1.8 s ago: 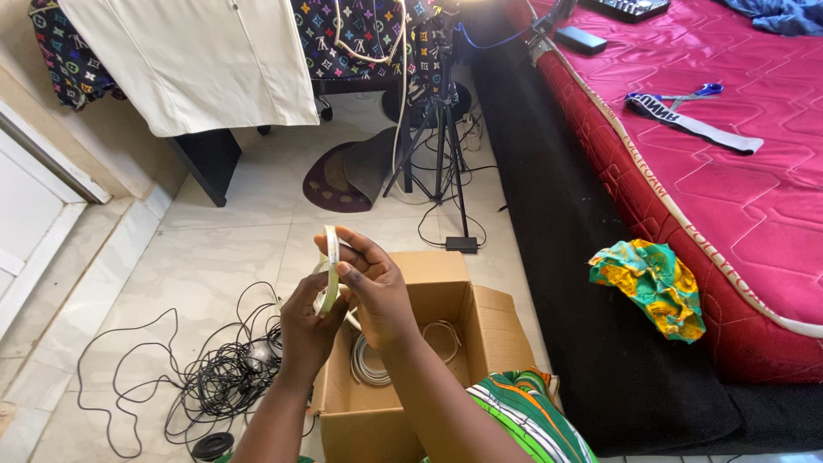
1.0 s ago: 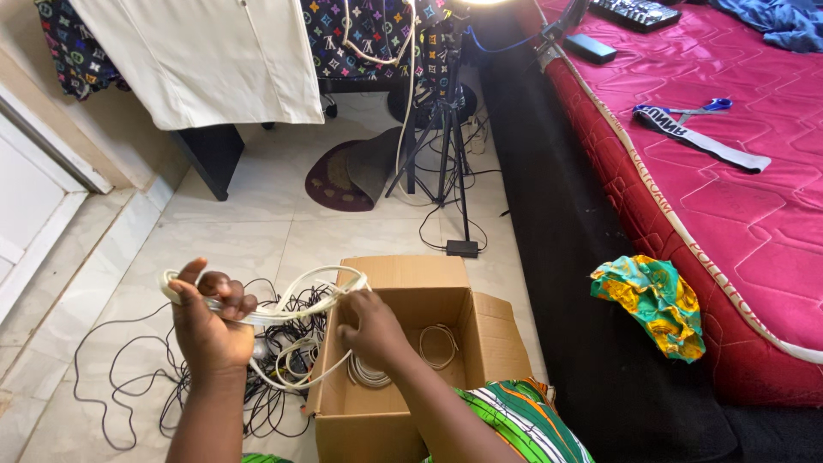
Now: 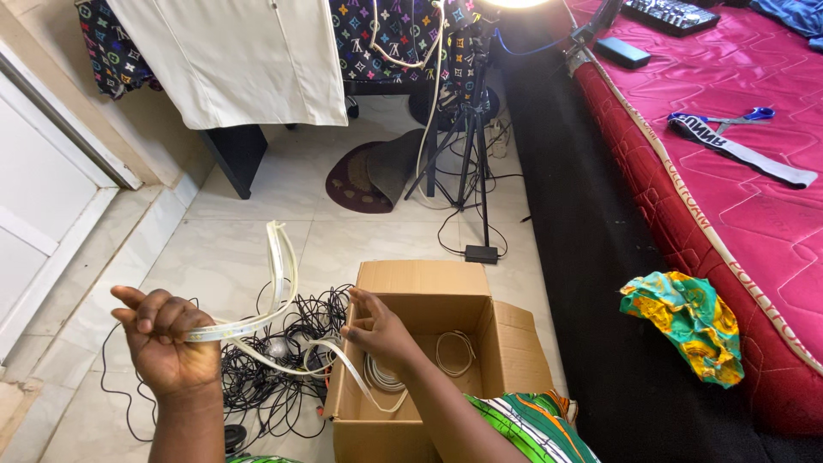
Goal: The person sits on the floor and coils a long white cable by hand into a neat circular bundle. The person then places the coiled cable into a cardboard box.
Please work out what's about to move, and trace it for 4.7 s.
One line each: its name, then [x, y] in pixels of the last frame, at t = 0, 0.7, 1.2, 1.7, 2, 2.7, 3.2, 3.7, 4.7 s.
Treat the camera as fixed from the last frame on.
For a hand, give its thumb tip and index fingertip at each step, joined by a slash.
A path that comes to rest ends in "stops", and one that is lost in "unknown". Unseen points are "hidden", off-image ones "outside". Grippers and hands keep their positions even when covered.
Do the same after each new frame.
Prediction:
long flat white cable: [255, 325] [302, 328] [291, 313] [289, 318] [316, 321] [318, 320] [309, 323] [310, 326] [304, 328]
left hand: [112, 311]/[121, 305] [189, 288]/[207, 284] [220, 283]/[241, 283] [230, 294]/[249, 291] [274, 293]/[289, 296] [273, 291]/[286, 289] [260, 302]/[264, 293] [254, 307]/[257, 289] [217, 288]/[267, 290]
right hand: [339, 328]/[350, 287] [342, 314]/[341, 282] [365, 299]/[361, 273] [342, 321]/[338, 287] [320, 341]/[320, 298] [335, 323]/[334, 290] [326, 338]/[334, 314] [336, 349]/[333, 339] [367, 312]/[367, 305]

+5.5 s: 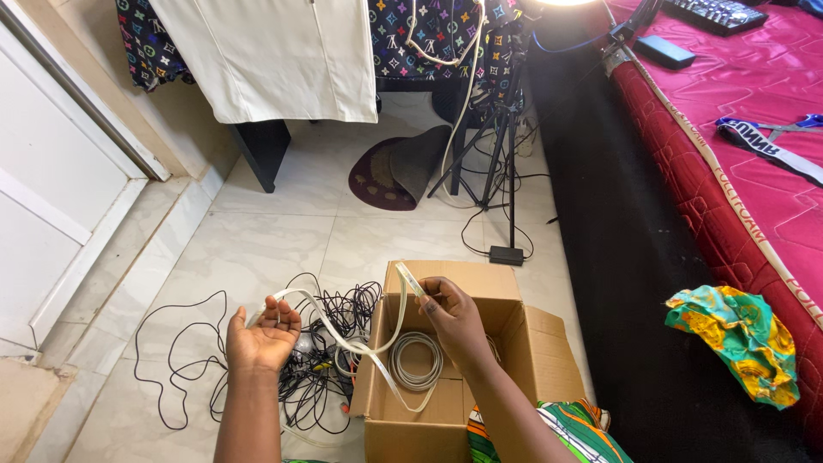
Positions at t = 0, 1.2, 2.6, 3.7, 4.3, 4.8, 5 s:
long flat white cable: [351, 343] [389, 319] [389, 308] [396, 304] [417, 312] [422, 307] [424, 303]
left hand: [241, 309]/[268, 303] [388, 318]/[392, 297] [381, 319]/[368, 297] [386, 307]/[378, 301] [402, 323]/[398, 325] [401, 321]/[400, 324] [401, 322]/[400, 315]
right hand: [421, 298]/[417, 288] [398, 321]/[396, 310] [422, 312]/[422, 317] [420, 306]/[420, 312] [445, 304]/[444, 311] [474, 293]/[462, 306] [478, 289]/[464, 303]

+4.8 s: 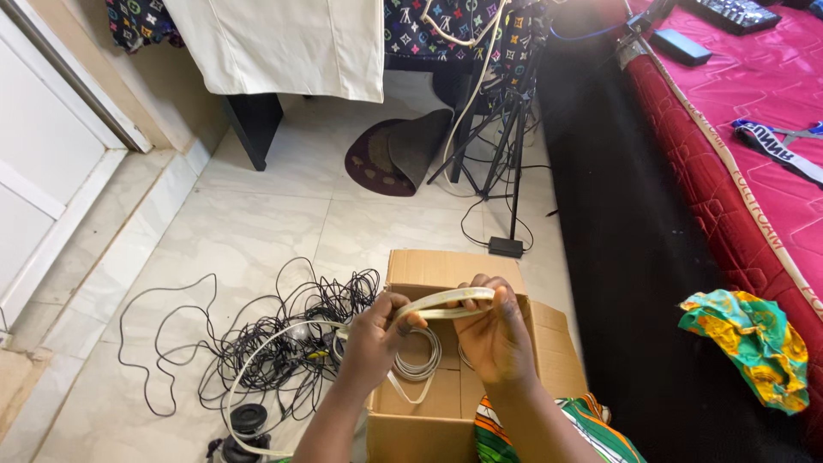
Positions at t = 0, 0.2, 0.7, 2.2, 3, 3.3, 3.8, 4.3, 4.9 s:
long flat white cable: [444, 302] [446, 299] [441, 300] [412, 324] [411, 315] [415, 311] [410, 307] [411, 320] [421, 317]
left hand: [419, 317]/[415, 318] [420, 317]/[415, 309] [404, 306]/[416, 295] [400, 302]/[406, 273] [392, 299]/[408, 305] [395, 301]/[399, 293] [389, 297]/[395, 292] [411, 305]/[407, 302] [409, 306]/[412, 315]
right hand: [506, 291]/[491, 305] [509, 286]/[493, 301] [489, 288]/[481, 307] [425, 309]/[417, 299] [432, 303]/[425, 315] [444, 292]/[432, 303] [443, 293]/[426, 303] [428, 305]/[415, 303] [427, 308]/[426, 306]

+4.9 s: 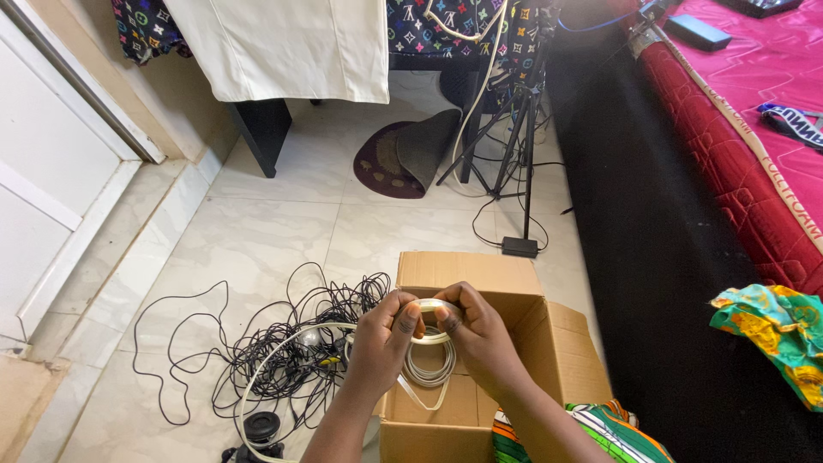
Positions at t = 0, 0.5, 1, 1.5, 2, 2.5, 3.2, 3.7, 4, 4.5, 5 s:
long flat white cable: [431, 320] [440, 305] [434, 301] [416, 304] [423, 319] [427, 327] [429, 327] [429, 330] [426, 319] [442, 301] [416, 303]
left hand: [419, 309]/[422, 318] [405, 304]/[425, 306] [401, 303]/[418, 302] [389, 294]/[401, 292] [412, 299]/[415, 301] [423, 308]/[420, 307] [424, 307]/[422, 309] [434, 319]/[426, 308] [430, 320]/[421, 310] [413, 308]/[418, 296] [388, 300]/[396, 291]
right hand: [437, 310]/[436, 308] [471, 293]/[463, 288] [474, 290]/[461, 288] [454, 296]/[432, 299] [439, 314]/[425, 306] [437, 312]/[431, 303] [440, 316]/[437, 301] [438, 310]/[436, 324] [447, 305]/[442, 314] [496, 289]/[477, 292] [460, 296]/[445, 309]

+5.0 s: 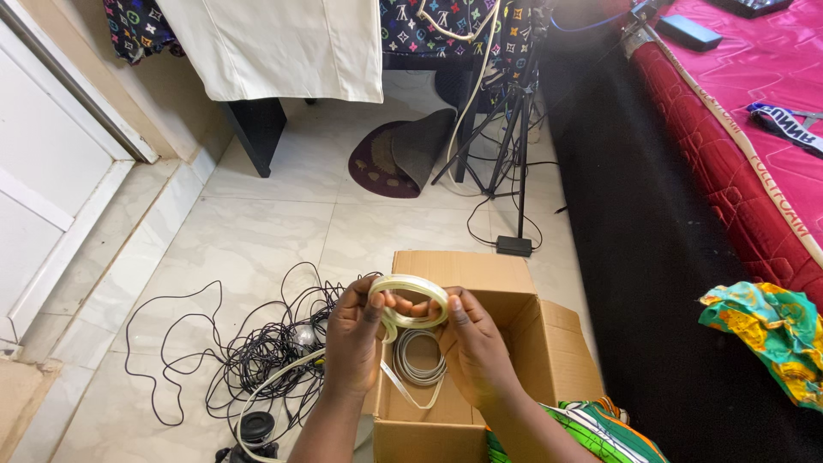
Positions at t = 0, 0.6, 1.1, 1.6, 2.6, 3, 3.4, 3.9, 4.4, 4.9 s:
long flat white cable: [409, 301] [395, 309] [415, 331] [413, 325] [436, 307] [425, 309] [427, 323] [420, 331] [430, 310] [428, 310]
left hand: [381, 298]/[390, 289] [380, 294]/[386, 287] [419, 326]/[419, 301] [411, 323]/[424, 301] [401, 305]/[411, 291] [397, 299]/[408, 288] [426, 315]/[425, 300] [429, 330]/[427, 307] [412, 313]/[413, 302] [403, 303]/[413, 297]
right hand: [453, 293]/[438, 307] [434, 308]/[415, 313] [428, 312]/[420, 324] [432, 312]/[428, 329] [487, 292]/[474, 314] [469, 293]/[454, 305] [446, 296]/[429, 310] [430, 310]/[440, 334] [464, 293]/[448, 311] [473, 291]/[451, 310]

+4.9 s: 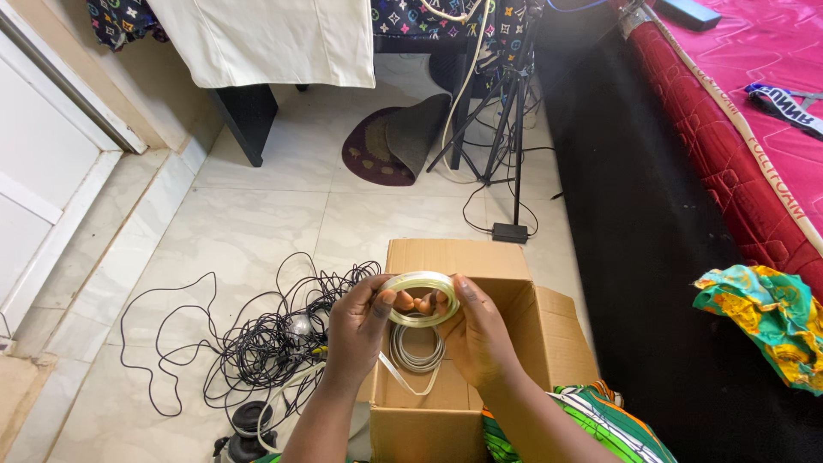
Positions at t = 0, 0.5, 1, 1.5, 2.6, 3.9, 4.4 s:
long flat white cable: [419, 298] [411, 305] [414, 328] [419, 311] [421, 297] [405, 303] [409, 318]
left hand: [394, 292]/[404, 286] [397, 293]/[402, 290] [410, 301]/[410, 284] [403, 300]/[408, 295] [398, 289]/[397, 280] [381, 286]/[388, 280] [412, 304]/[407, 292]
right hand: [465, 278]/[443, 298] [451, 282]/[429, 292] [418, 295]/[410, 316] [440, 285]/[428, 305] [472, 275]/[451, 292] [447, 291]/[434, 296] [422, 300]/[417, 298]

